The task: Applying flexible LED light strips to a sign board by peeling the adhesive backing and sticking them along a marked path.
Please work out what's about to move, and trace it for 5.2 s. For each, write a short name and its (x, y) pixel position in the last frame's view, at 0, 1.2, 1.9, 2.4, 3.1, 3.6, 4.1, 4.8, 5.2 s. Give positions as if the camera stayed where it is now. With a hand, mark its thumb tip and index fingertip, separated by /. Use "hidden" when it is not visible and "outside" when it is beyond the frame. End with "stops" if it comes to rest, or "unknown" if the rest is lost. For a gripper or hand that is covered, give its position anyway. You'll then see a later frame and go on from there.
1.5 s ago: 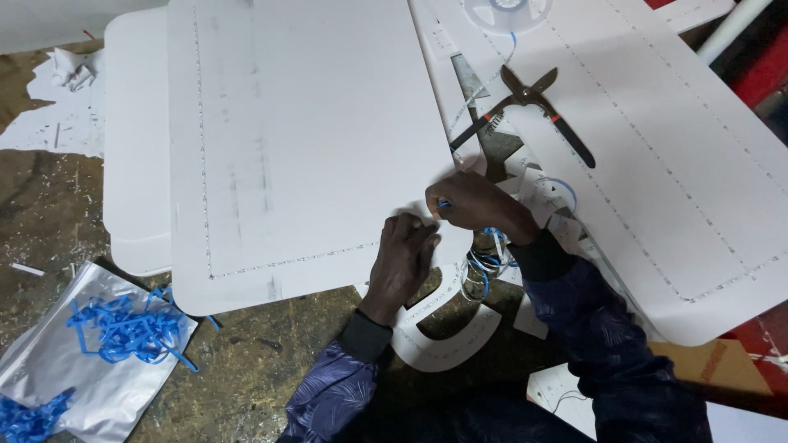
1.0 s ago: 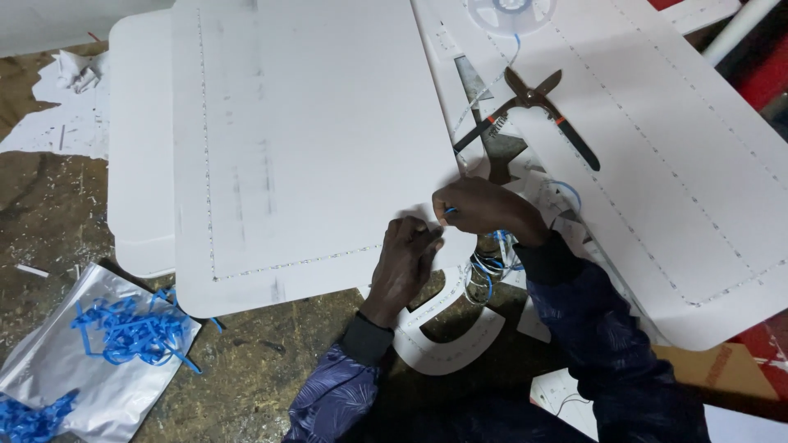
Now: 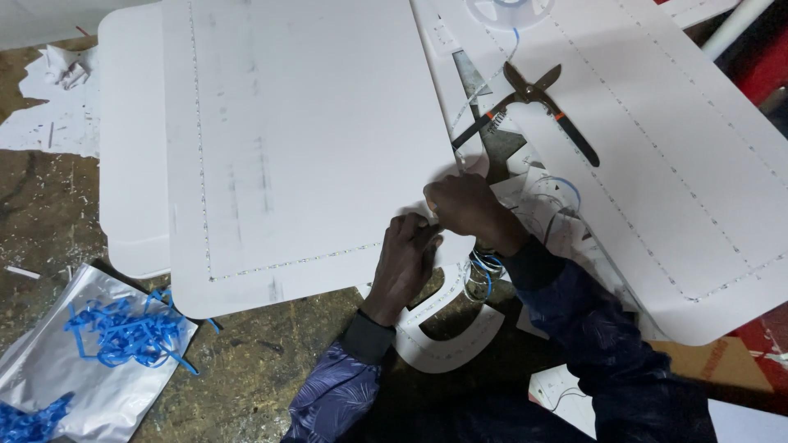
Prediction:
large white sign board: (308, 129) (311, 136) (306, 144) (302, 120) (466, 114) (496, 122) (475, 118) (430, 120) (430, 120)
LED strip with blue backing: (441, 224) (463, 200) (462, 205) (459, 229) (426, 284) (404, 269) (452, 204) (362, 225) (360, 221)
left hand: (441, 241)/(444, 231) (451, 293)/(456, 282) (416, 263)/(390, 241) (397, 307)/(367, 263) (324, 241)/(321, 226) (319, 225)/(290, 205) (273, 218)/(254, 208) (299, 246)/(300, 235) (305, 228)/(294, 226)
right hand: (438, 213)/(435, 198) (467, 206)/(462, 189) (471, 183)/(460, 169) (469, 180)/(453, 169) (429, 261)/(419, 248) (400, 261)/(388, 270) (504, 200)/(495, 200) (351, 230)/(352, 222) (370, 220)/(361, 208)

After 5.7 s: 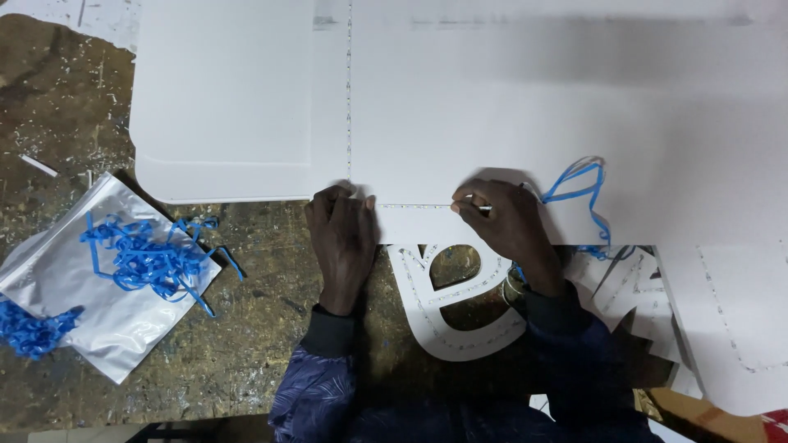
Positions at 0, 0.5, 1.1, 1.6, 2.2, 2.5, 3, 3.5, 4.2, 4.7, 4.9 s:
large white sign board: (542, 111) (542, 111) (542, 111) (542, 111) (555, 114) (500, 135) (508, 128) (496, 124) stops
LED strip with blue backing: (449, 206) (453, 204) (452, 204) (462, 207) (446, 206) (406, 204) (544, 220) (537, 219) (468, 211) (477, 209) (475, 210)
left hand: (369, 197)/(361, 211) (369, 196)/(363, 210) (371, 199)/(361, 200) (473, 253)/(454, 200) (437, 253)/(436, 207) (370, 242)/(368, 196) (350, 221)/(362, 182) (372, 222)/(364, 179) (363, 215)/(355, 173) (367, 213)/(363, 171) (364, 212)/(363, 172)
right hand: (457, 206)/(452, 194) (456, 203)/(456, 196) (456, 205)/(457, 197) (455, 210)/(459, 206) (444, 209)/(447, 204) (412, 211)/(410, 204) (621, 231)/(619, 222) (705, 217)/(716, 207) (476, 214)/(485, 201) (486, 213)/(482, 197) (489, 215)/(484, 198)

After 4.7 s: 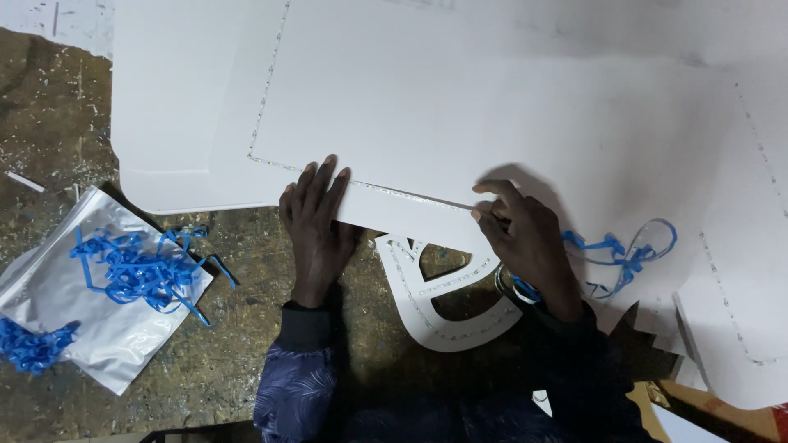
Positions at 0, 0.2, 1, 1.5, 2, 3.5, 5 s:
large white sign board: (480, 117) (480, 117) (480, 117) (480, 117) (481, 103) (415, 95) (409, 104)
LED strip with blue backing: (468, 207) (467, 208) (469, 210) (471, 210) (499, 209) (470, 229) (500, 243)
left hand: (357, 215)/(349, 173) (354, 214)/(350, 174) (370, 224)/(356, 176) (453, 257)/(451, 201) (453, 244)/(460, 197) (398, 240)/(384, 182) (395, 218)/(385, 184)
right hand: (477, 211)/(473, 195) (481, 212)/(476, 195) (478, 214)/(477, 203) (477, 213)/(476, 205) (511, 217)/(508, 209) (491, 245)/(485, 238) (521, 256)/(510, 251)

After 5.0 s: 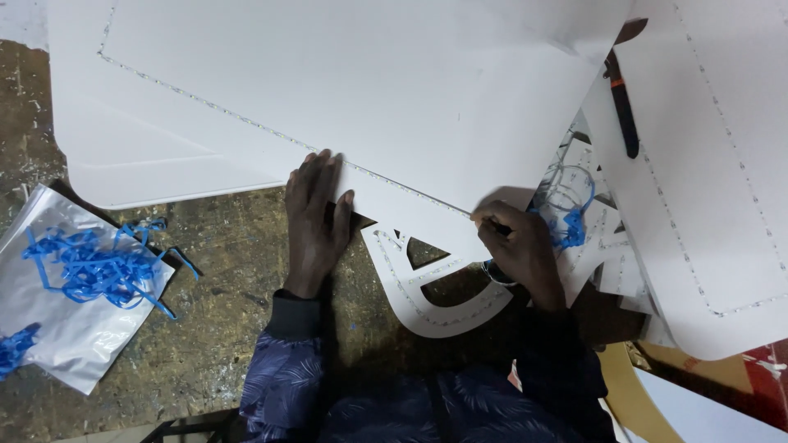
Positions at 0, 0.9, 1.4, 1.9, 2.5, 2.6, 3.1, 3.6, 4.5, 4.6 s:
LED strip with blue backing: (458, 210) (462, 211) (466, 214) (468, 215) (470, 219) (471, 222) (461, 247) (463, 257) (470, 221) (472, 223)
left hand: (351, 192)/(338, 158) (351, 195)/(326, 148) (351, 194)/(328, 148) (350, 192)/(330, 147) (353, 194)/(314, 148) (353, 194)/(312, 148) (353, 194)/(313, 149) (359, 200)/(291, 144) (359, 195)/(310, 143) (359, 195)/(310, 145)
right hand: (481, 223)/(470, 219) (487, 222)/(480, 206) (483, 222)/(479, 214) (481, 224)/(480, 216) (486, 227)/(482, 220) (489, 231)/(485, 222) (478, 260)/(476, 254) (473, 265)/(477, 265) (490, 231)/(479, 221) (489, 232)/(479, 225)

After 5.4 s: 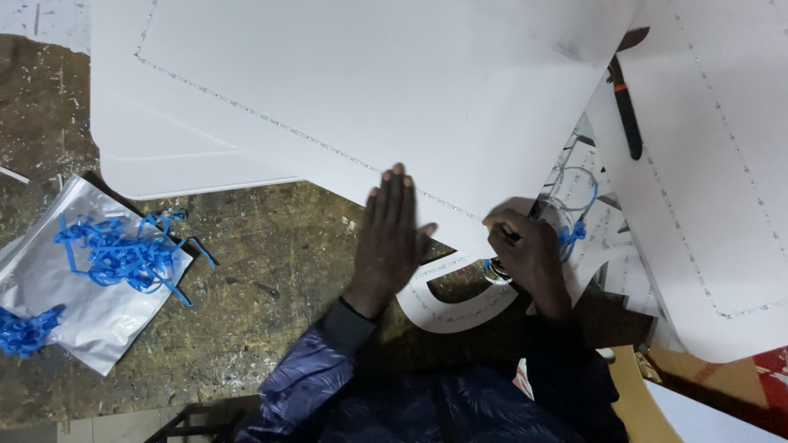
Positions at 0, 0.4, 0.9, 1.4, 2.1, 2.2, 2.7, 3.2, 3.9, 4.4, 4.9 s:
large white sign board: (367, 76) (367, 76) (367, 76) (367, 76) (350, 73) (339, 90) (306, 122) (319, 111) stops
LED strip with blue backing: (474, 219) (475, 219) (478, 220) (487, 221) (459, 236) (429, 250) (388, 293) (383, 281) (394, 252) (390, 254) (391, 285)
left hand: (436, 226)/(409, 178) (416, 220)/(397, 167) (390, 193)/(361, 151) (487, 265)/(475, 210) (442, 269)/(455, 238) (413, 280)/(425, 252) (349, 315)/(362, 278) (374, 282)/(376, 277) (372, 274)/(366, 272) (364, 274)/(370, 270) (362, 268)/(368, 268)
right hand: (490, 230)/(482, 222) (490, 231)/(483, 225) (493, 231)/(485, 225) (491, 230)/(490, 223) (462, 243)/(468, 233) (440, 253)/(446, 248) (397, 293)/(393, 289) (388, 289)/(389, 288) (406, 247)/(405, 244) (407, 256)/(407, 256) (399, 289)/(407, 288)

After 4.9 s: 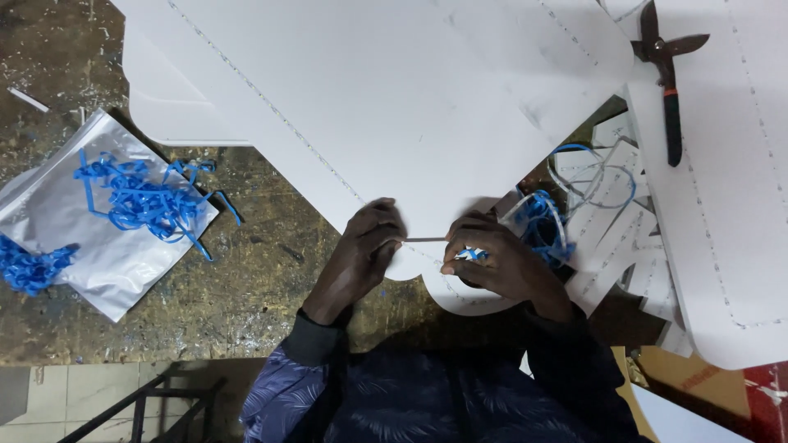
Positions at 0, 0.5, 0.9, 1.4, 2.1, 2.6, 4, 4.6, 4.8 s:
large white sign board: (382, 74) (382, 74) (382, 74) (382, 74) (382, 74) (373, 60) (369, 66) stops
LED strip with blue backing: (431, 258) (429, 224) (426, 222) (430, 217) (435, 211) (454, 200) (440, 207) stops
left hand: (401, 240)/(406, 240) (404, 244)/(404, 244) (412, 237)/(404, 240) (408, 238)/(404, 216) (424, 224)/(432, 215) (442, 215)/(435, 207) (417, 235)/(411, 224) (413, 234)/(404, 232) (413, 236)/(405, 233)
right hand: (442, 262)/(449, 263) (439, 221)/(451, 214) (433, 215)/(447, 209) (440, 212)/(445, 208) (439, 212)/(443, 204) (470, 201)/(461, 196) (447, 217)/(449, 208) (449, 198)/(456, 196) (447, 197)/(452, 193)

